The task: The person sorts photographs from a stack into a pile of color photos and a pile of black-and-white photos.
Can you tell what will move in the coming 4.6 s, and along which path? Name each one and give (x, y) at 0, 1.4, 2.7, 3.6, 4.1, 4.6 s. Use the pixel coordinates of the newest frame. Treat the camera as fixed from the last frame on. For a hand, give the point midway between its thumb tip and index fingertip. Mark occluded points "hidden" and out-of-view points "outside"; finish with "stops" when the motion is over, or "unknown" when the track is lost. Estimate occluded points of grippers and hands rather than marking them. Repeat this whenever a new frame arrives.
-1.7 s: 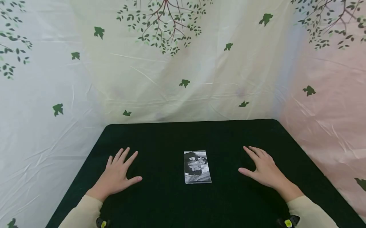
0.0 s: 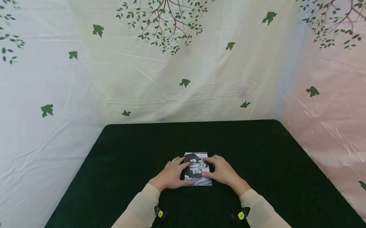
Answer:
black-and-white photo of a person in stripes: (197, 168) (198, 166) (193, 164) (160, 168) (157, 172) (157, 173)
left hand: (192, 172) (190, 163) (182, 157) (150, 163) (148, 166) (148, 167)
right hand: (203, 166) (208, 158) (205, 160) (171, 164) (169, 166) (169, 167)

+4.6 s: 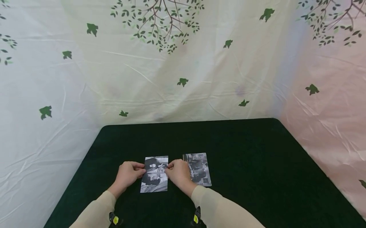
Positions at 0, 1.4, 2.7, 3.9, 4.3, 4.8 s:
left hand: (145, 168) (146, 169) (152, 164) (186, 168) stops
right hand: (167, 168) (166, 169) (187, 163) (206, 164) stops

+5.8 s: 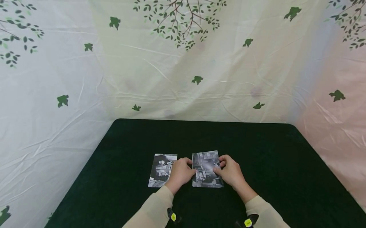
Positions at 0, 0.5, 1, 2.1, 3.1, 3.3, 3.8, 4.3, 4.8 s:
dark black-and-white photo of a scene: (207, 168) (208, 168) (207, 166) (205, 164) (204, 164) (204, 164) (197, 164) (184, 167) (172, 168)
left hand: (195, 166) (195, 165) (194, 161) (194, 158) (193, 158) (192, 159) (186, 159) (173, 163) (161, 165)
right hand: (217, 164) (217, 160) (217, 157) (217, 158) (217, 158) (216, 158) (210, 160) (196, 162) (184, 163)

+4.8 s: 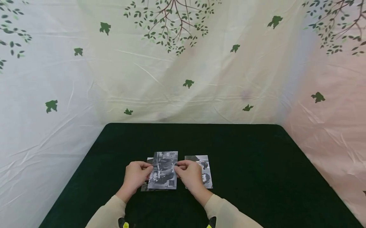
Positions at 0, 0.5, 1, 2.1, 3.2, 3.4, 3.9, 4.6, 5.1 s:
dark black-and-white photo of a scene: (164, 170) (156, 171) stops
left hand: (153, 167) (147, 169) (148, 169) (147, 171) (147, 169) (158, 165) (188, 166) (190, 170) (189, 171)
right hand: (176, 165) (168, 166) (169, 167) (168, 169) (183, 162) (204, 156) (210, 162) (207, 167) (207, 167)

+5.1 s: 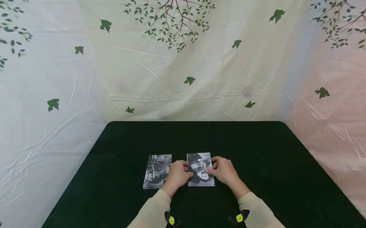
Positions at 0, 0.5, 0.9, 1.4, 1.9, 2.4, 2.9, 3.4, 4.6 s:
black-and-white photo of a couple: (200, 169) (200, 168) (201, 167) (202, 167) (202, 166) (200, 163) (200, 159) (201, 157) (168, 167)
left hand: (191, 169) (192, 168) (191, 167) (191, 167) (190, 165) (189, 161) (189, 156) (189, 155) (156, 166)
right hand: (209, 165) (210, 165) (210, 164) (211, 162) (212, 161) (211, 159) (212, 156) (212, 152) (180, 165)

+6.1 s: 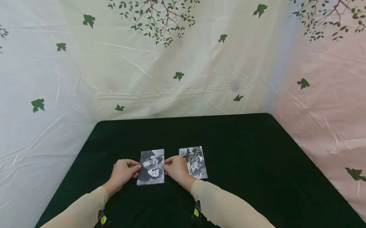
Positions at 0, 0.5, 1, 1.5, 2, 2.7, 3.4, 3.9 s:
left hand: (141, 165) (141, 165) (142, 166) (142, 166) (141, 166) (170, 159) (183, 160) (183, 162)
right hand: (163, 165) (163, 164) (164, 164) (163, 164) (163, 164) (204, 152) (203, 156) (201, 160)

